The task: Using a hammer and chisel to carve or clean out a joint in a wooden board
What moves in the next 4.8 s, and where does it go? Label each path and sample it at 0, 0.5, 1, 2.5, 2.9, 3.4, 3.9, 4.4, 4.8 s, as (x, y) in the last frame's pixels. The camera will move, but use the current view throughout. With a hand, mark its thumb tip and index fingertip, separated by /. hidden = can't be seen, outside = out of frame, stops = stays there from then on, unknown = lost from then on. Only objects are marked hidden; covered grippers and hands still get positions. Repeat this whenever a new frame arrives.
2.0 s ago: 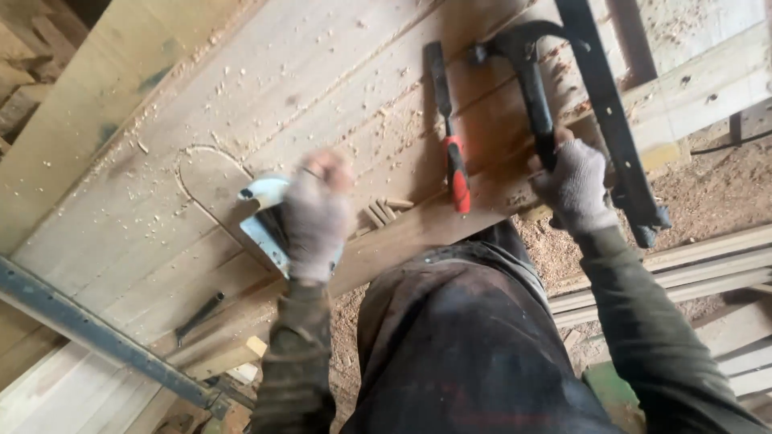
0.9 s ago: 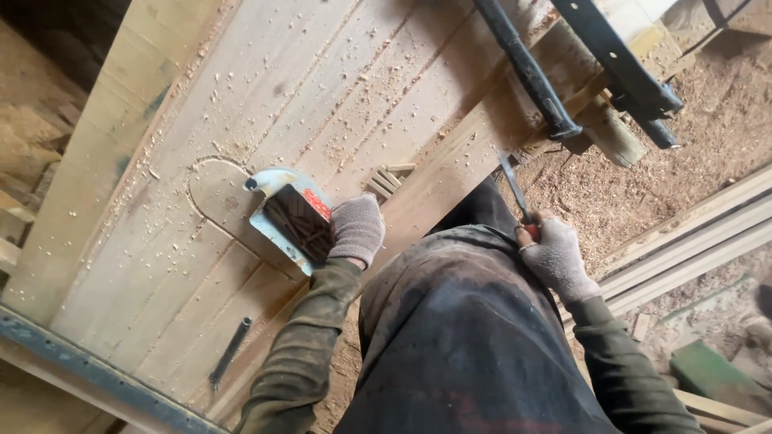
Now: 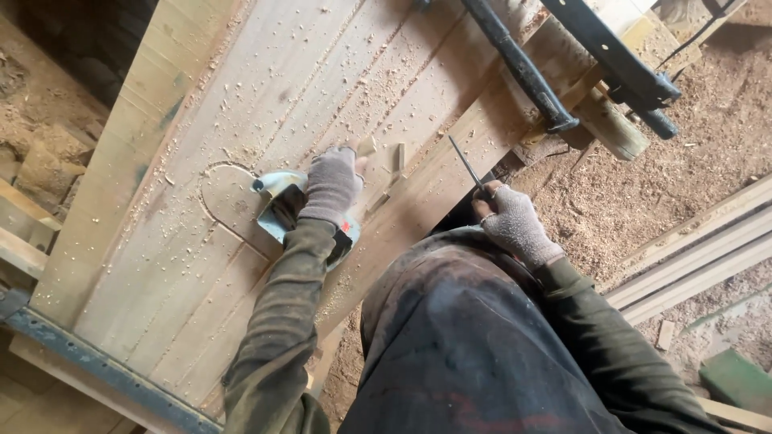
red-handled chisel: (482, 190) (468, 168) (468, 167) (371, 186) (366, 171) (433, 145) (449, 149) (457, 148) (413, 158)
light blue cut-open plastic jug: (296, 217) (298, 221) (298, 221) (299, 220) (301, 220) (302, 227) (301, 231) (301, 232) (296, 238)
small bunch of wooden pegs: (368, 154) (361, 149) (331, 157) stops
left hand: (369, 164)/(353, 162) (403, 167)/(397, 159) (362, 214)/(369, 213) (286, 230)/(270, 216) (319, 223)/(289, 202) (309, 235)/(301, 212) (314, 247)/(303, 220) (318, 252)/(299, 220) (308, 249)/(294, 224)
right hand: (475, 202)/(475, 194) (457, 172)/(459, 168) (460, 170)/(460, 169) (386, 191)/(391, 187) (364, 179)/(369, 175) (433, 145)/(428, 134) (442, 149)/(443, 134) (445, 150)/(447, 134) (408, 154)/(401, 145)

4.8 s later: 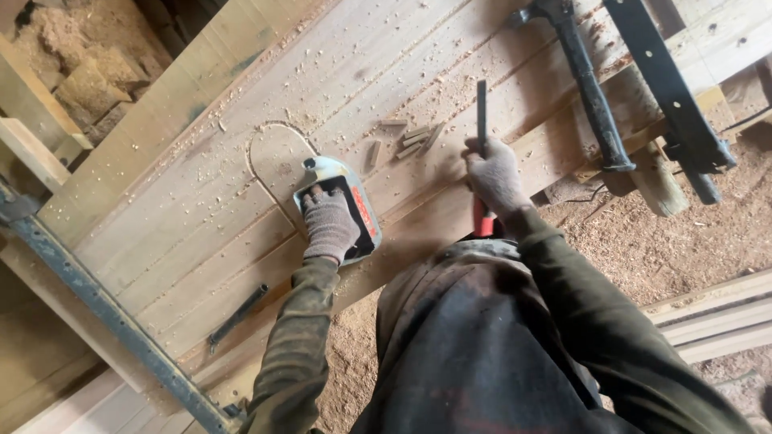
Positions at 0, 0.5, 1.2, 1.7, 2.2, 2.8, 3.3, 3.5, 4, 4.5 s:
red-handled chisel: (482, 157) (458, 152) (536, 153) (543, 150) (548, 148) (566, 192) (566, 233) (537, 199) (565, 206) (582, 245)
handful of wooden pegs: hidden hidden (331, 223) (382, 193) (480, 132) (482, 119) stops
short pale wooden peg: hidden hidden hidden hidden hidden hidden (423, 134) (426, 161) (459, 139) (487, 149)
left hand: (347, 222)/(338, 195) (345, 222)/(338, 198) (338, 220)/(337, 210) (398, 191)/(395, 177) (457, 127)/(460, 108) (461, 135)/(450, 137) (424, 123)/(415, 106) (423, 151)/(423, 141) (467, 141)/(460, 138) (489, 163)/(484, 153)
right hand: (470, 154)/(464, 145) (443, 158)/(435, 132) (524, 156)/(512, 148) (530, 153)/(519, 144) (537, 148)/(527, 133) (550, 184)/(546, 175) (550, 229)/(546, 218) (517, 194)/(516, 187) (546, 197)/(543, 188) (567, 239)/(562, 223)

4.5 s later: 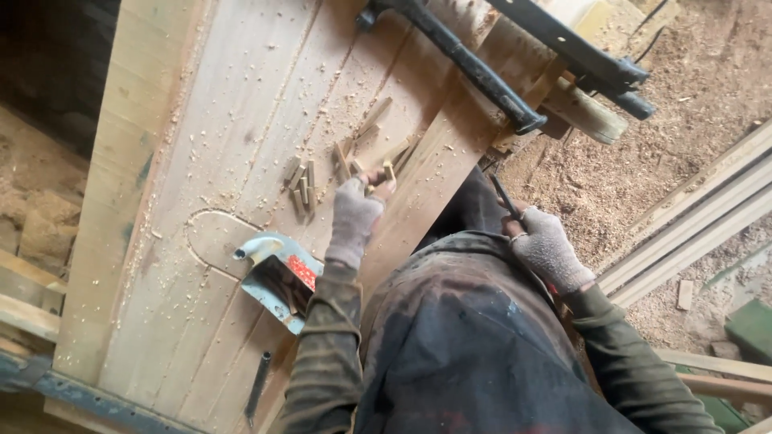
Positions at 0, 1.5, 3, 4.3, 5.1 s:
red-handled chisel: (522, 225) (515, 232) (516, 229) (509, 237) (507, 233)
short pale wooden peg: (388, 172) (443, 194) (448, 188) stops
left hand: (395, 187)/(389, 176) (445, 200)/(444, 198) (452, 193)/(452, 190) stops
right hand: (506, 224)/(496, 210) (494, 229)/(477, 198) (490, 227)/(477, 200) (487, 235)/(469, 191) (479, 226)/(465, 185)

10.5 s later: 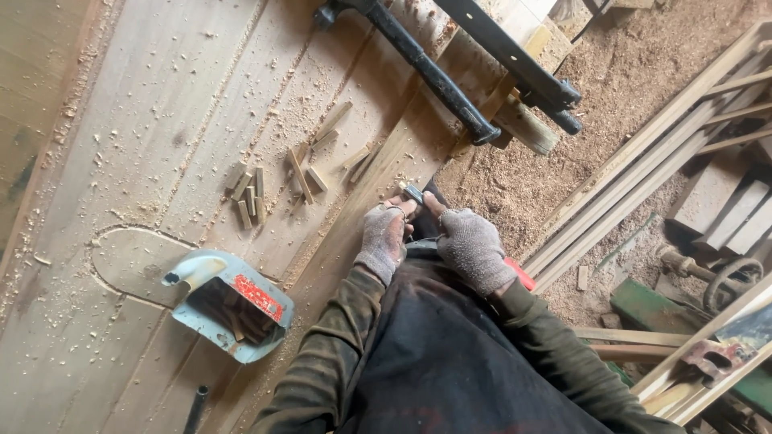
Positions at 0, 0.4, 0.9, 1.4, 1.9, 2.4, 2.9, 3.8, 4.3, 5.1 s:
black claw hammer: (408, 49) (408, 49) (408, 49) (408, 49) (401, 39) (457, 84) (643, 111) outside (737, 47) outside
red-handled chisel: (467, 236) (468, 235) (469, 232) (397, 168) (322, 147) stops
short pale wooden peg: (404, 193) (404, 190) (403, 192) (345, 219) (389, 150) (452, 40) outside outside stops
left hand: (417, 201)/(412, 196) (416, 197)/(413, 193) (416, 198)/(413, 198) (372, 224)/(353, 208) (384, 152)/(372, 139) (460, 39)/(431, 26) outside outside outside outside
right hand: (446, 235)/(427, 194) (446, 230)/(427, 193) (442, 229)/(424, 190) (387, 171)/(367, 118) (427, 119)/(447, 89) (513, 153)/(519, 130) (635, 152)/(640, 145) (627, 55)/outside (658, 68)/outside (628, 44)/(629, 2)

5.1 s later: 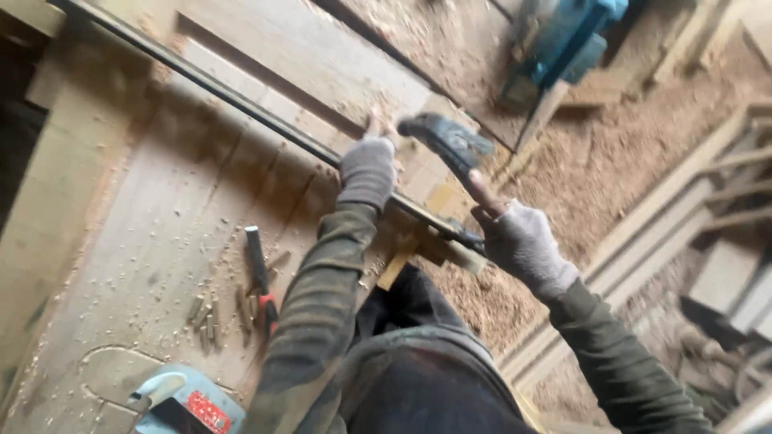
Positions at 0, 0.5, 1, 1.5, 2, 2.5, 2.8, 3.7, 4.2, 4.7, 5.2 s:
black claw hammer: (464, 166) (494, 171) (540, 222) (521, 210) (456, 163) (461, 159) (449, 166) (420, 247) (345, 236) (343, 255) (343, 255)
red-handled chisel: (262, 287) (262, 287) (262, 287) (262, 287) (262, 287) (262, 287) (262, 287) (262, 287) (262, 287) (250, 298) (380, 340)
short pale wooden peg: hidden hidden hidden hidden hidden hidden hidden hidden outside (291, 379) (321, 335)
left hand: (394, 171)/(387, 129) (396, 169)/(389, 131) (394, 169)/(390, 132) (391, 168)/(385, 129) (393, 169)/(384, 127) (389, 154)/(380, 122) (391, 165)/(386, 127) (283, 208)/(284, 187) (266, 429)/(271, 422) outside (320, 341)/(327, 332)
right hand: (484, 229)/(475, 203) (497, 239)/(495, 182) (481, 229)/(462, 186) (487, 232)/(463, 187) (477, 211)/(461, 173) (478, 214)/(468, 179) (471, 213)/(460, 178) (433, 290)/(446, 274) (362, 257)/(375, 244) (230, 333)/(233, 320) (353, 349)/(355, 336)

